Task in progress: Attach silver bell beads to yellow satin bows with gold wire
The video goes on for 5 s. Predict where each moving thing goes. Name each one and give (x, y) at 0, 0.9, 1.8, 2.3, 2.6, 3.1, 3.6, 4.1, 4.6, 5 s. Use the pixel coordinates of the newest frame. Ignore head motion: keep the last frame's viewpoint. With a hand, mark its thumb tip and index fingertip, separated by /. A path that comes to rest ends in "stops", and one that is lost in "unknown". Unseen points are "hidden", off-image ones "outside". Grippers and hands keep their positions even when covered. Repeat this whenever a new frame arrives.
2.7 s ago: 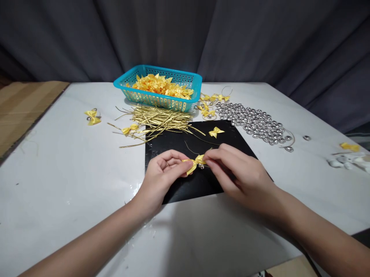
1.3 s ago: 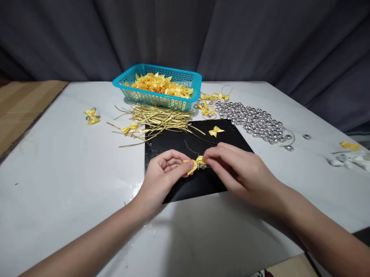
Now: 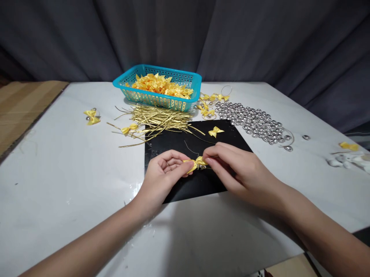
right hand: (211, 159)/(205, 163) (209, 160)/(204, 163) (210, 160)/(204, 164) (210, 160)/(204, 163) (211, 160)/(205, 163) (211, 164)/(202, 165) (210, 164)/(202, 164) (210, 167)/(202, 169) (205, 164)/(199, 164) (204, 166)/(197, 167)

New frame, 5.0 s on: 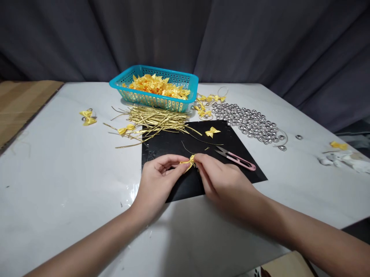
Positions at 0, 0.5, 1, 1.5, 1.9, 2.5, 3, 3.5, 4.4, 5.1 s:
yellow satin bow: (191, 161) (190, 159) (191, 158) (193, 160) (193, 159) (195, 160) (197, 168) (199, 171) (200, 169) (195, 164)
silver bell bead: hidden hidden hidden hidden hidden hidden (199, 161) (196, 184) (195, 184) (193, 170)
needle with gold thread: hidden hidden (196, 163) (194, 166) (190, 155) (191, 154) (196, 157) (193, 157) (211, 149) hidden
left hand: (192, 163)/(189, 163) (191, 162)/(188, 161) (189, 159)/(186, 158) (191, 162)/(191, 163) (192, 161)/(190, 161) (193, 163)/(194, 163) (195, 167)/(197, 168) (196, 170)/(200, 168) (191, 178)/(201, 178) (190, 165)/(192, 167)
right hand: (201, 166)/(194, 167) (198, 164)/(195, 165) (202, 173)/(200, 182) (198, 175)/(198, 184) (196, 174)/(195, 183) (198, 169)/(195, 179) (200, 156)/(202, 168) (194, 164)/(193, 164) (212, 137)/(211, 144) unknown

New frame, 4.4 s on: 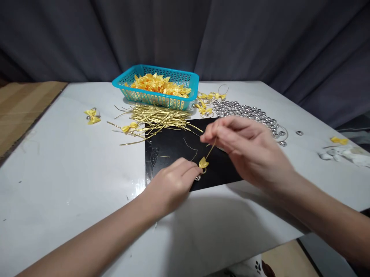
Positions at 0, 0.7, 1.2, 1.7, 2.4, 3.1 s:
silver bell bead: (198, 178) (196, 164) (198, 166) (197, 168) (201, 176) (207, 172)
needle with gold thread: (213, 142) (316, 8) outside (283, 60) (241, 123) hidden
left hand: (194, 172)/(204, 172) (193, 160)/(195, 162) (189, 165)/(193, 164) (185, 169)/(192, 170) (188, 177)/(192, 184) (197, 179)/(199, 180)
right hand: (214, 131)/(213, 137) (290, 41)/(307, 43) (300, 20)/(302, 22) (282, 33)/(271, 55) (243, 125)/(241, 125) unknown

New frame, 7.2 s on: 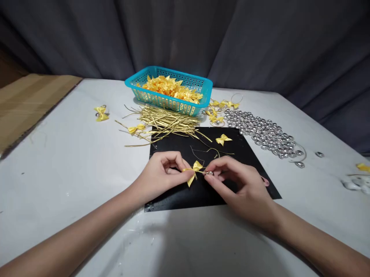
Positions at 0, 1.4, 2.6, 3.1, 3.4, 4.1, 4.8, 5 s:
yellow satin bow: (194, 171) (200, 179) (197, 174) (195, 177) (197, 172) (197, 170) (197, 170) (200, 172)
silver bell bead: (209, 175) (198, 197) (199, 175) (199, 175) (199, 175) (197, 172) (195, 169) (199, 171)
needle with gold thread: (214, 156) (232, 135) hidden hidden hidden hidden (337, 115) (339, 120)
left hand: (196, 174)/(180, 175) (200, 183)/(185, 181) (199, 177)/(185, 176) (202, 178)/(184, 176) (200, 175)/(184, 173) (202, 179)/(202, 159) (198, 170)/(201, 166) (198, 170)/(200, 168)
right hand: (208, 175)/(207, 174) (241, 133)/(239, 144) unknown

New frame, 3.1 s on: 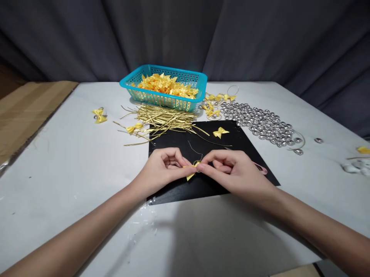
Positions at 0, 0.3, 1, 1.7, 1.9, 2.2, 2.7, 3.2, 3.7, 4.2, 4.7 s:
yellow satin bow: (193, 169) (194, 165) (194, 162) (194, 162) (198, 165) (196, 163) (197, 166) (196, 160) (195, 166) (183, 147) (181, 148)
silver bell bead: (197, 167) (196, 167) (194, 165) (193, 162) (197, 164) (193, 167) (197, 171) (197, 165) (195, 173) (187, 151) (183, 154)
needle with gold thread: hidden hidden hidden (324, 97) (328, 102) (229, 151) (239, 124) (256, 81) (285, 5) (201, 231) (205, 170)
left hand: (200, 170)/(182, 169) (197, 166)/(182, 166) (199, 170)/(198, 152) (195, 162)/(198, 158) (196, 163)/(198, 160) (195, 163)/(193, 164) (200, 171)/(194, 165) (194, 157)/(191, 161) (196, 170)/(188, 171) (180, 146)/(177, 150) (179, 147)/(172, 153)
right hand: (195, 166)/(203, 173) (192, 168)/(202, 175) (195, 165)/(197, 178) (342, 97)/(355, 85) (314, 101)/(324, 105) (235, 142)/(227, 150) (194, 176)/(198, 177) (194, 171)/(202, 172) (289, 43)/(283, 18) (209, 250)/(210, 266) (205, 181)/(201, 188)

